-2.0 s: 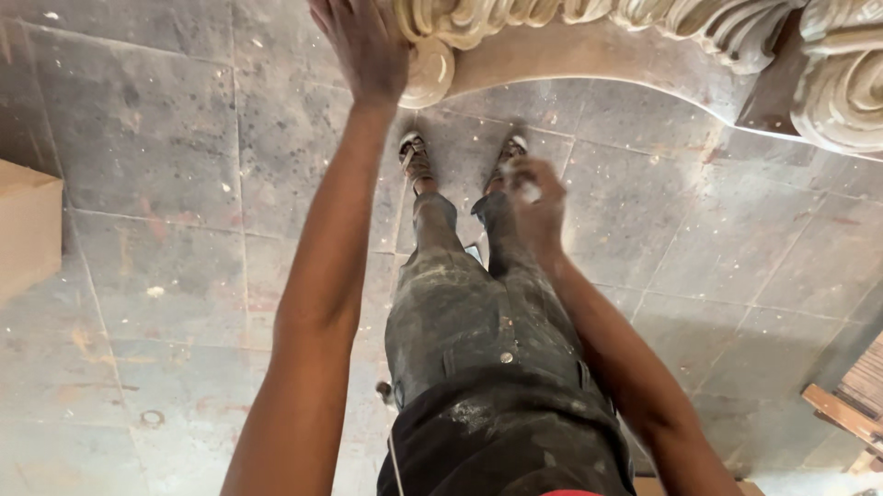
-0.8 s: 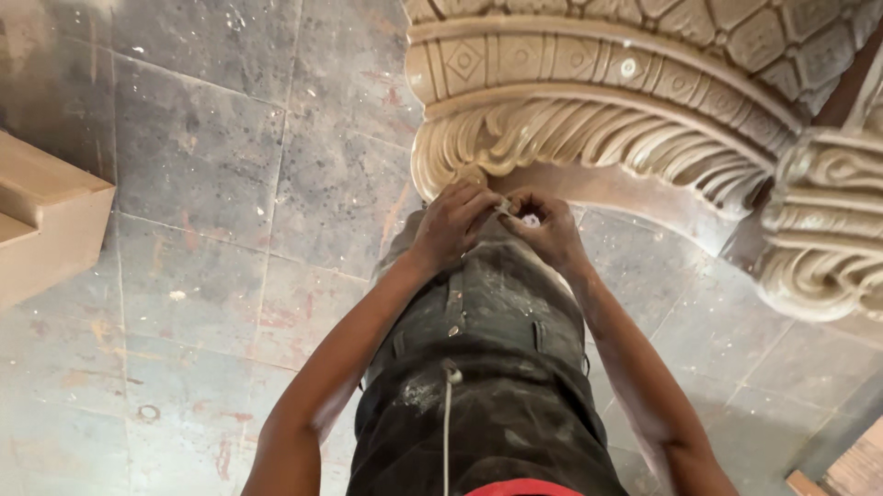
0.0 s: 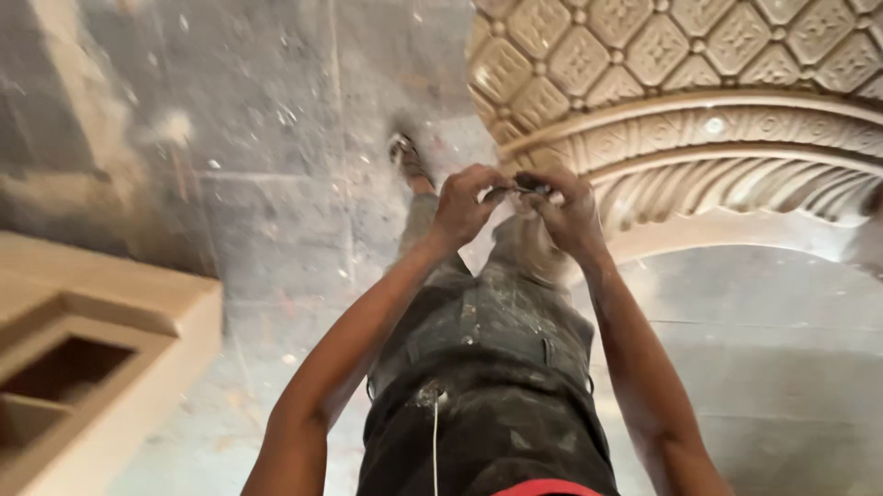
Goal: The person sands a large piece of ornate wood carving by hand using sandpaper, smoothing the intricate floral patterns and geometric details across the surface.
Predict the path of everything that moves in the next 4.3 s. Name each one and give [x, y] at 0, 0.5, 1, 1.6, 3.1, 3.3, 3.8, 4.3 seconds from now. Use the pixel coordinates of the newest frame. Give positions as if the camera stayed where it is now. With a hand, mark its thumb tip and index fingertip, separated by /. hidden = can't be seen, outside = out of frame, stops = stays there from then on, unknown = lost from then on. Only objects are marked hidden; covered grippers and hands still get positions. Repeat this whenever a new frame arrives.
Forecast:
small folded dark sandpaper: [519, 186] [513, 170] [552, 142] [518, 131] [414, 36] outside outside outside
left hand: [508, 194]/[508, 183] [498, 176]/[497, 168] [495, 134]/[512, 116] [484, 99]/[505, 93] [401, 17]/[412, 11] outside outside outside
right hand: [527, 198]/[521, 173] [511, 184]/[510, 161] [536, 144]/[548, 126] [507, 130]/[523, 128] [400, 44]/[419, 34] [382, 3]/outside outside outside

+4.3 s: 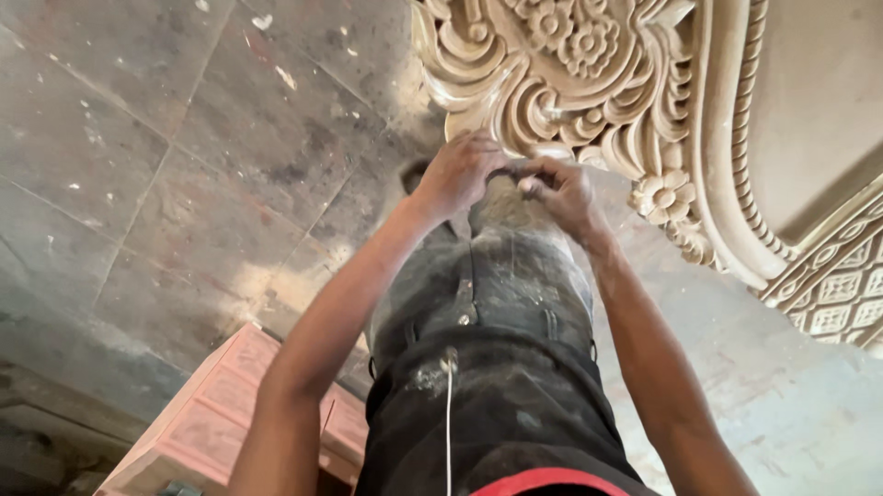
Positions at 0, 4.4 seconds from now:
small folded dark sandpaper: [513, 169] [496, 102]
left hand: [492, 169]/[508, 164] [473, 64]/[491, 38]
right hand: [517, 189]/[520, 172] [499, 103]/[489, 96]

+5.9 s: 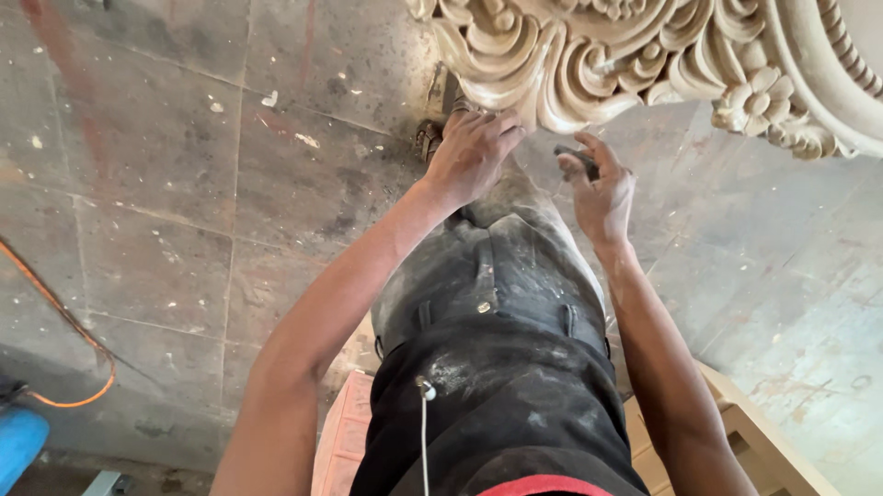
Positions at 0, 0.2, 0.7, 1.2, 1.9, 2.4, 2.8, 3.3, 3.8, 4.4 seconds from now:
small folded dark sandpaper: [577, 160] [571, 126] [558, 129] [531, 145] [514, 156] [520, 148] [515, 127] [531, 106] hidden hidden
left hand: [497, 151]/[520, 131] [511, 142]/[516, 125] [492, 85]/[503, 81] [463, 77]/[471, 57] [453, 81]/[463, 65] [448, 77]/[459, 60] [452, 74]/[463, 60] [449, 79]/[457, 61] [456, 78]/[464, 61] [449, 68]/[459, 52]
right hand: [562, 160]/[579, 136] [553, 127]/[577, 107] [539, 126]/[551, 123] [520, 132]/[531, 136] [511, 137]/[508, 147] [518, 117]/[518, 128] [522, 96]/[521, 116] [529, 85]/[525, 112] [529, 125]/[523, 136] [513, 137]/[511, 131]

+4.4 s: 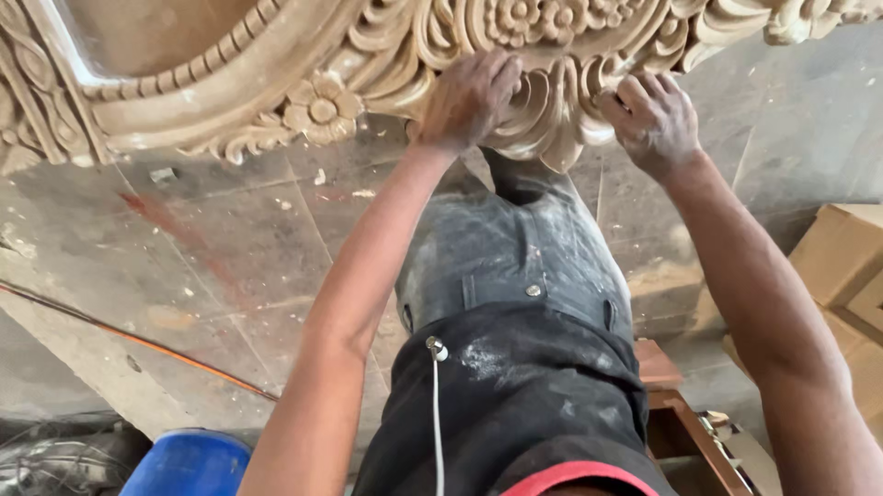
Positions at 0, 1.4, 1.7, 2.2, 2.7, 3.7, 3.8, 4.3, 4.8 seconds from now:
small folded dark sandpaper: hidden [485, 178] [432, 168] [418, 168] [426, 171] [440, 164] [441, 164] [447, 161] [429, 164]
left hand: [514, 80]/[520, 62] [365, 209]/[385, 174] [338, 189]/[329, 156] [345, 184]/[332, 153] [361, 171]/[354, 146] [344, 174]/[339, 153] [346, 168]/[336, 150] [359, 159]/[350, 140] [347, 163]/[347, 157]
right hand: [604, 110]/[602, 107] [470, 186]/[473, 160] [421, 182]/[419, 156] [404, 180]/[402, 157] [418, 174]/[415, 155] [431, 171]/[425, 149] [432, 173]/[425, 149] [437, 169]/[433, 147] [423, 174]/[415, 149]

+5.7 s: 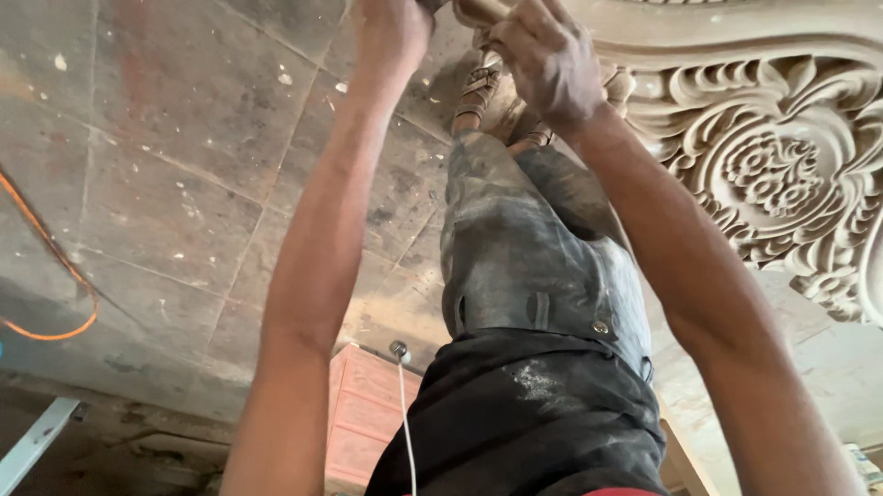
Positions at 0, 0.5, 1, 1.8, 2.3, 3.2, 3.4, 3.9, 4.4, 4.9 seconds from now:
small folded dark sandpaper: [430, 6] hidden hidden [427, 82] [559, 180] hidden hidden hidden hidden hidden
right hand: [496, 41]/[503, 44] [499, 41]/[506, 38] [486, 36]/[486, 42] [618, 215]/[630, 212] [574, 190]/[571, 188] [644, 122]/[681, 100] [644, 125]/[686, 101] [640, 125]/[683, 105] [641, 123]/[687, 98] [639, 120]/[681, 96]

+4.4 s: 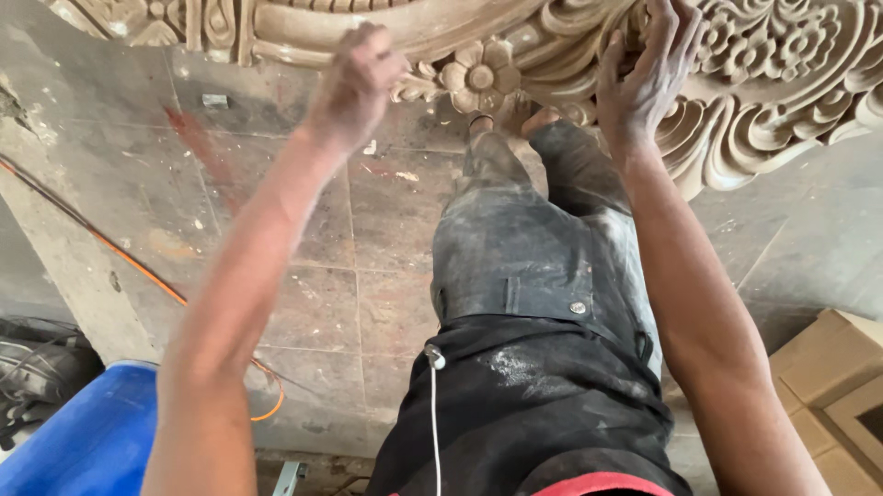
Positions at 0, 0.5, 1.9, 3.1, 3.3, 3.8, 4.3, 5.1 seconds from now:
small folded dark sandpaper: hidden hidden [422, 45] [633, 9] outside outside outside hidden
left hand: [388, 54]/[390, 74] [387, 52]/[389, 70] [424, 44]/[428, 57] [652, 1]/outside outside outside outside outside
right hand: [619, 38]/outside [614, 36]/outside [621, 36]/outside [823, 75]/[866, 44] [820, 74]/[871, 39] [825, 70]/outside [828, 66]/outside [819, 64]/[875, 33]

